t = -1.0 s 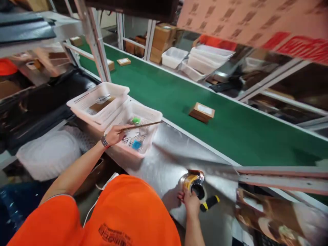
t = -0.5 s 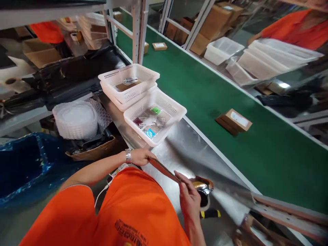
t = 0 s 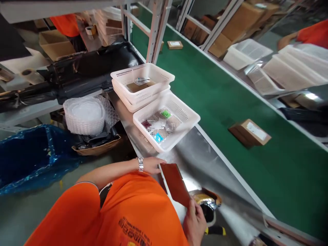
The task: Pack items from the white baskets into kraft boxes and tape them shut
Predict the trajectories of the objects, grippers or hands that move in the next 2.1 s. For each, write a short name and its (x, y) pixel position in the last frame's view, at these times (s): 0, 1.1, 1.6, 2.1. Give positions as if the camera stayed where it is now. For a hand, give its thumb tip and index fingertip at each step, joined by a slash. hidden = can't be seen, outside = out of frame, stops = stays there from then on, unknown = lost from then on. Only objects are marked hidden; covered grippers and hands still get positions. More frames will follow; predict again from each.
small kraft box: (175, 183) (181, 190) (168, 175) (177, 175)
left hand: (160, 174)/(166, 167) (177, 185)/(182, 174) (166, 159)/(167, 155) (170, 169)/(173, 161)

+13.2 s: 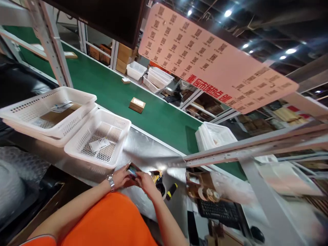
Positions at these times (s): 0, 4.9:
small kraft box: (133, 174) (134, 182)
yellow tape dispenser: (158, 183) (151, 198)
left hand: (127, 179)/(131, 176) (129, 174)/(128, 170)
right hand: (138, 180)/(134, 174) (154, 206)/(149, 196)

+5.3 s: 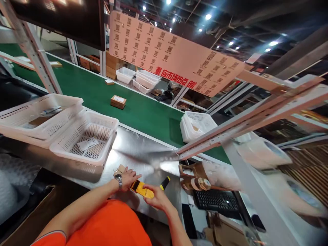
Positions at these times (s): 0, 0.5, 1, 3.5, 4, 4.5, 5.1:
small kraft box: (123, 174) (126, 184) (112, 182) (119, 166) stops
yellow tape dispenser: (143, 189) (148, 192) (121, 182) (147, 175) stops
white shipping label: (88, 144) (88, 144) (88, 144) hidden (79, 149) (77, 152) (74, 156)
left hand: (128, 190)/(141, 177) (120, 193)/(129, 178) (108, 194)/(116, 170) unknown
right hand: (147, 201)/(142, 191) (153, 204)/(146, 193) (123, 191)/(119, 182) (123, 164)/(127, 166) (72, 195)/(75, 196) (67, 198)/(77, 202) (71, 201)/(73, 203)

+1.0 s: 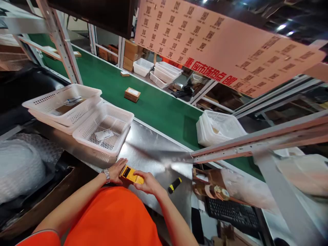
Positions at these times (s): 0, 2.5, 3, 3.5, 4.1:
small kraft box: (124, 174) (131, 161) stops
yellow tape dispenser: (132, 176) (158, 173) stops
white shipping label: (104, 135) hidden (97, 139) (94, 142) (92, 145)
right hand: (135, 186)/(132, 177) (136, 160)/(139, 162) (90, 180)/(92, 181) (87, 183)/(94, 188) (89, 186)/(91, 188)

